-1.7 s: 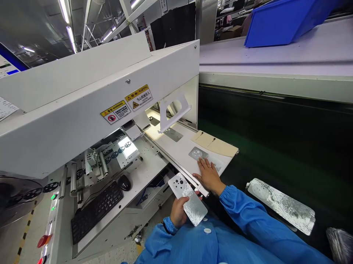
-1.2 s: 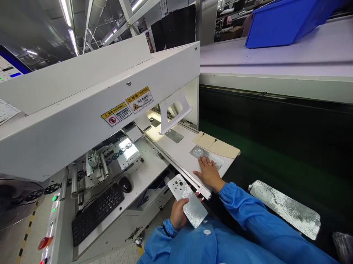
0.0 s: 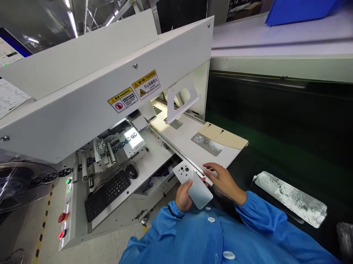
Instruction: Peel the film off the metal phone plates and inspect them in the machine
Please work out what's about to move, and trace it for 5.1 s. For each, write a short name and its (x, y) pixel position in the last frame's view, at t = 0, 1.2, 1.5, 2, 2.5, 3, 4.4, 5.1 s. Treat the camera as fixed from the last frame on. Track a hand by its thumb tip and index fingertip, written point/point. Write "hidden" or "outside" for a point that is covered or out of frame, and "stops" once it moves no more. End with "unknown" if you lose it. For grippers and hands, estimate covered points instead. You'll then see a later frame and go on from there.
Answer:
shiny phone plate with camera holes: (192, 184) (237, 201) (231, 202) (284, 194) (293, 200) stops
small bunch of phone plates: hidden outside outside outside outside outside (338, 240) (298, 223)
left hand: (192, 180)/(197, 175) (235, 200)/(237, 203) (230, 202)/(232, 207) (230, 207)/(235, 220) (234, 211)/(236, 219) (246, 216)/(245, 224) (262, 214)/(265, 205) (258, 212)/(261, 202)
right hand: (204, 171)/(201, 167) (243, 221)/(243, 203) (238, 222)/(236, 204) (299, 214)/(295, 197) outside outside (277, 215)/(268, 210) (270, 210)/(257, 204)

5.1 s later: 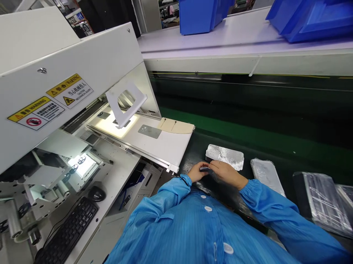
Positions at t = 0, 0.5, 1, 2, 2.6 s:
left hand: (209, 175)/(210, 166) (207, 179)/(200, 160) (206, 178)/(201, 160) (206, 170)/(206, 167) (207, 173)/(206, 166)
right hand: (214, 169)/(206, 169) (212, 170)/(205, 170) (212, 168)/(206, 169) (210, 162)/(209, 153) (214, 162)/(209, 161)

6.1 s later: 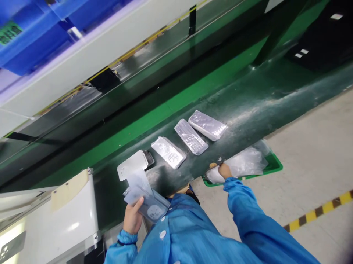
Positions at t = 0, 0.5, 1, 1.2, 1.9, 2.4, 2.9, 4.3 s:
small bunch of phone plates: (146, 199) (127, 212) outside outside outside outside outside outside
silver phone plate: hidden hidden outside outside outside outside (1, 257) outside
left hand: (144, 196)/(142, 191) (124, 210)/(123, 197) outside/(84, 239) outside/(67, 261) outside outside outside outside/(75, 250)

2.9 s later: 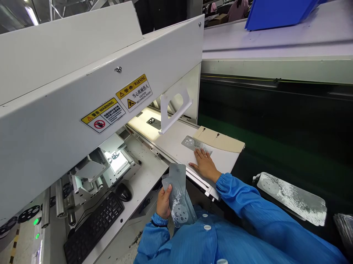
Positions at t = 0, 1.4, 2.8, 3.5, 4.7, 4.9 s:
small bunch of phone plates: (179, 195) (251, 223) (321, 260) (315, 255) (318, 257) outside
silver phone plate: (196, 147) (187, 140) stops
clear plastic film: hidden (257, 200) (350, 233) (341, 231) outside outside
left hand: (171, 184)/(173, 182) (250, 220)/(267, 229) (309, 260)/outside (309, 255)/outside outside outside
right hand: (188, 162)/(193, 152) (270, 198)/(269, 203) outside outside outside unknown

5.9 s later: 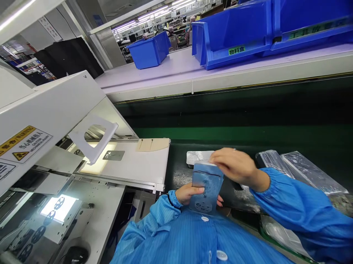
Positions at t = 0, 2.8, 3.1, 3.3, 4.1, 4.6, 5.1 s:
small bunch of phone plates: (205, 188) (226, 193) (230, 194) (232, 194) (179, 174) (142, 186) (127, 198)
silver phone plate: hidden (247, 166) (256, 167) (260, 166) (190, 163) (135, 185) (130, 169)
clear plastic film: (210, 170) hidden hidden (295, 228) hidden hidden hidden
left hand: (203, 188)/(219, 197) (232, 199)/(234, 197) (235, 201)/(239, 197) (235, 201)/(241, 197) (171, 183)/(180, 172) (141, 182)/(139, 173) (121, 192)/(130, 186)

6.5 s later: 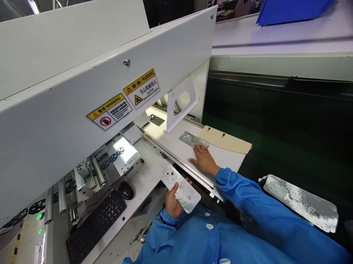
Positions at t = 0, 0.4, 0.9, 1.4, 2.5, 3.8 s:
small bunch of phone plates: (180, 188) (199, 194) (238, 210) (235, 206) (215, 203) (207, 200)
silver phone plate: hidden hidden hidden (246, 203) (232, 173) (223, 159)
left hand: (178, 182)/(183, 178) (199, 191)/(203, 185) (243, 209)/(243, 196) (242, 201)/(234, 189) (219, 194)/(217, 190) (210, 193)/(207, 185)
right hand: (189, 157)/(192, 148) (207, 180)/(204, 173) (238, 190)/(234, 173) (261, 221)/(255, 218) (244, 190)/(240, 177) (214, 176)/(215, 164)

